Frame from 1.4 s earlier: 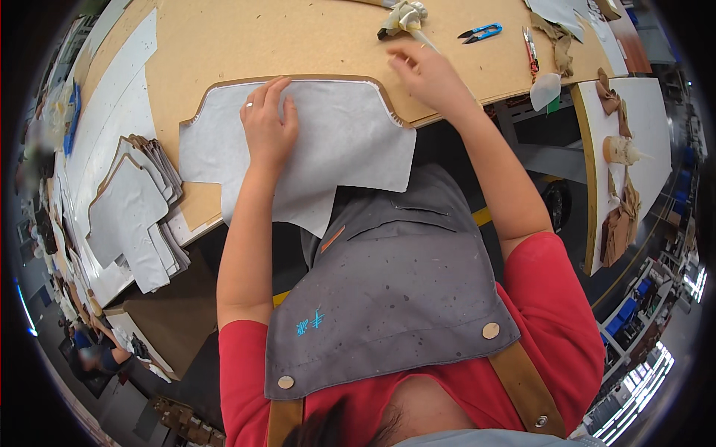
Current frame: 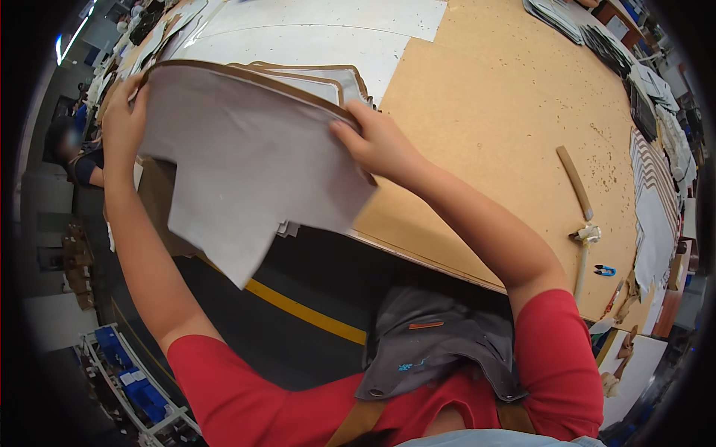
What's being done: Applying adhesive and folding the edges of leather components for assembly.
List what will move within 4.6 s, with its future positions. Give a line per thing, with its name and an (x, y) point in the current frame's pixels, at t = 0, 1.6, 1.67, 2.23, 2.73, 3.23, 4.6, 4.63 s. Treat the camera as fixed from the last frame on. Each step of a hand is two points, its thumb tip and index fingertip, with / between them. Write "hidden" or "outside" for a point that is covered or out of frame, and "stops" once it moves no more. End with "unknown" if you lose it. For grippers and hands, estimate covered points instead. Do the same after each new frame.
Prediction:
grey leather panel with folded brown edge: (246, 162) (256, 116) (290, 127) (610, 237) (334, 252) (267, 118) hidden hidden
grey leather panel with folded brown edge: (300, 86) outside outside (565, 92) (308, 190) hidden hidden hidden
left hand: (150, 88)/(146, 79) (135, 137)/(94, 132) (152, 157)/(132, 145) (393, 246)/(403, 235) (159, 241)/(160, 225) (197, 84)/(199, 65) (634, 153)/(626, 149) (638, 156)/(631, 152)
right hand: (340, 130)/(348, 126) (345, 55)/(361, 20) (513, 49)/outside unknown

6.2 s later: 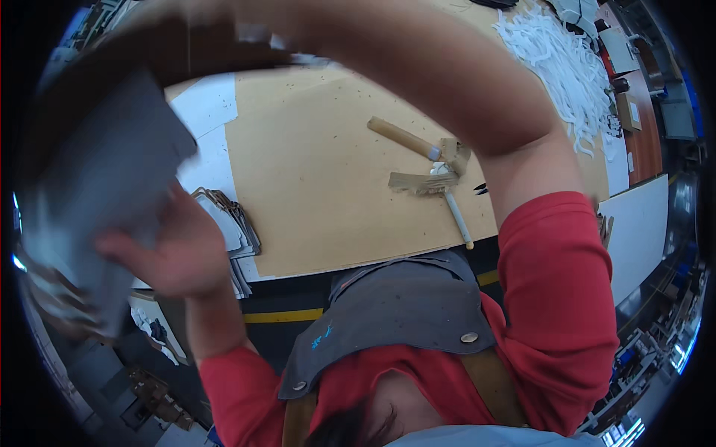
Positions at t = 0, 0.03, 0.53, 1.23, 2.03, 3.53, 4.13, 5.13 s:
fanned stack of grey panels with brown edges: (101, 190) (134, 192) (287, 179) (294, 198) (304, 233) (308, 215) (301, 218) (314, 239)
long brown scrap strip: (431, 177) (431, 177) (460, 143) (476, 152) (557, 220) (587, 217) (599, 226) (599, 226)
tape-wrapped hammer: (451, 199) (451, 199) (451, 199) (451, 199) (451, 199) (451, 199) (451, 199) (493, 170)
left hand: (110, 252)/(103, 174) (157, 266)/(151, 203) (357, 266)/(364, 256) (323, 247)/(321, 224) (318, 225)/(318, 206) (319, 233)/(319, 215) (325, 235)/(324, 217) (338, 229)/(336, 213)
right hand: (96, 202)/(99, 193) (125, 210)/(128, 203) (459, 136)/(455, 122) (581, 136)/(578, 130) (611, 200)/(610, 189) (584, 235)/(585, 234) (568, 206)/(573, 205) (496, 167)/(497, 149)

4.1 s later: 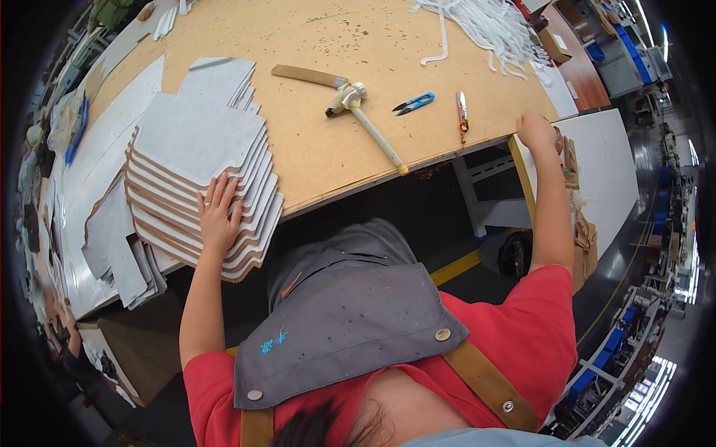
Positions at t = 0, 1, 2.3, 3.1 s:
fanned stack of grey panels with brown edges: (199, 162) (213, 169) (241, 197) (246, 198)
tape-wrapped hammer: (362, 118) (406, 78) (424, 114) (424, 114)
blue thread snips: (415, 104) (415, 104) (376, 233) (365, 222)
left hand: (238, 203)/(235, 181) (246, 183)/(242, 165) (340, 229)/(341, 221) (337, 230)/(340, 225)
right hand: (516, 124)/(521, 124) (416, 91)/(411, 72) (362, 215)/(361, 215) (360, 206)/(355, 211)

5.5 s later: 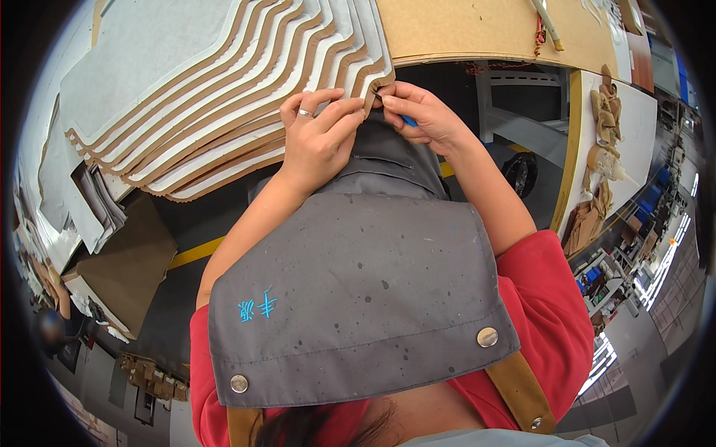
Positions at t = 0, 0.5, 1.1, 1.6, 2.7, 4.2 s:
blue thread snips: (403, 116) (404, 119) (413, 83) (395, 117) (394, 109) (398, 110)
left hand: (351, 123)/(360, 116) (351, 122)/(361, 116) (347, 134)/(338, 92) (336, 112)/(343, 99) (342, 119)/(350, 108) (342, 120)/(351, 109)
right hand: (385, 96)/(374, 102) (386, 99)/(376, 105) (390, 86)/(384, 73) (382, 89)/(370, 83) (385, 82)/(373, 93) (382, 81)/(371, 94)

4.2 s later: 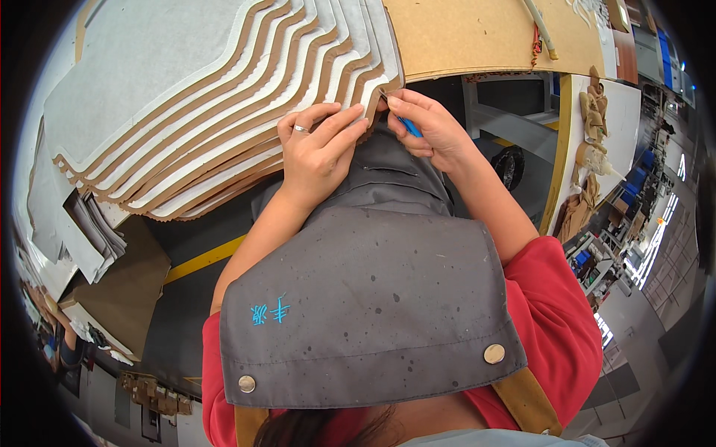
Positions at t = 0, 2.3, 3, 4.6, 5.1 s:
blue thread snips: (407, 124) (397, 83) (398, 114) stops
left hand: (352, 135)/(363, 125) (352, 137)/(344, 107) (342, 131)/(350, 117) unknown
right hand: (392, 97)/(379, 108) (383, 94)/(370, 85) (388, 87)/(372, 101) stops

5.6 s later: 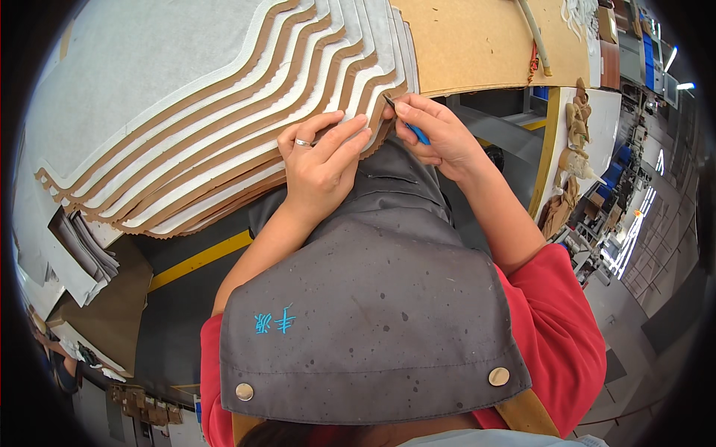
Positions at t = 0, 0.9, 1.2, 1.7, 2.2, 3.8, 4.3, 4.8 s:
blue thread snips: (415, 131) (438, 107) (369, 114) (412, 133) (404, 121) stops
left hand: (353, 146)/(365, 134) (367, 156)/(367, 131) (348, 140)/(343, 111) (344, 131)/(350, 121) (344, 136)/(352, 126) unknown
right hand: (401, 103)/(387, 118) (420, 83)/(402, 85) (361, 122)/(356, 128) (400, 102)/(384, 113) (397, 92)/(379, 104) (398, 92)/(380, 104) (392, 92)/(377, 105) (390, 92)/(377, 107)

